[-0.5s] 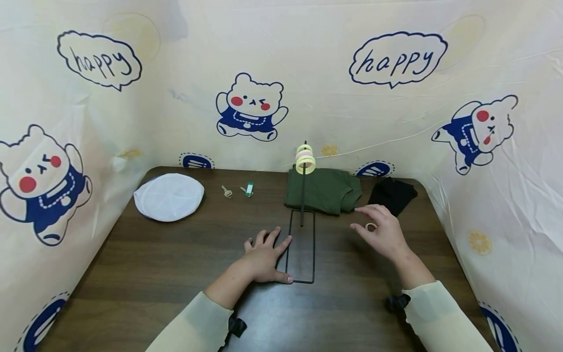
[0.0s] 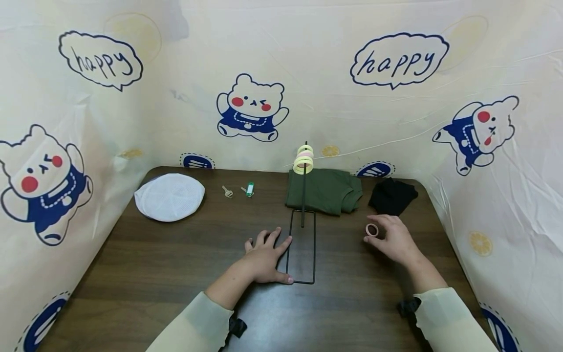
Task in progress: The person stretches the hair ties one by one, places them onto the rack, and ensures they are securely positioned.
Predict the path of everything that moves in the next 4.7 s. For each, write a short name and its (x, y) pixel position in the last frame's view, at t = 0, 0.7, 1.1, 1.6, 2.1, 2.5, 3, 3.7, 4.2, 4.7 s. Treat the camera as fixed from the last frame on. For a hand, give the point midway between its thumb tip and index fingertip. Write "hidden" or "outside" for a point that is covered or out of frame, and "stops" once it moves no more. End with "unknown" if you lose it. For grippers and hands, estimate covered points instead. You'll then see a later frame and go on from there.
pink hair tie: (372, 231) (371, 231) (367, 230) (354, 223) (340, 222) (325, 228) (314, 233) (304, 212) (310, 186) (308, 168)
right hand: (358, 228) (362, 230) (357, 228) (345, 225) (332, 225) (320, 229) (308, 238) (296, 216) (298, 188) (300, 171)

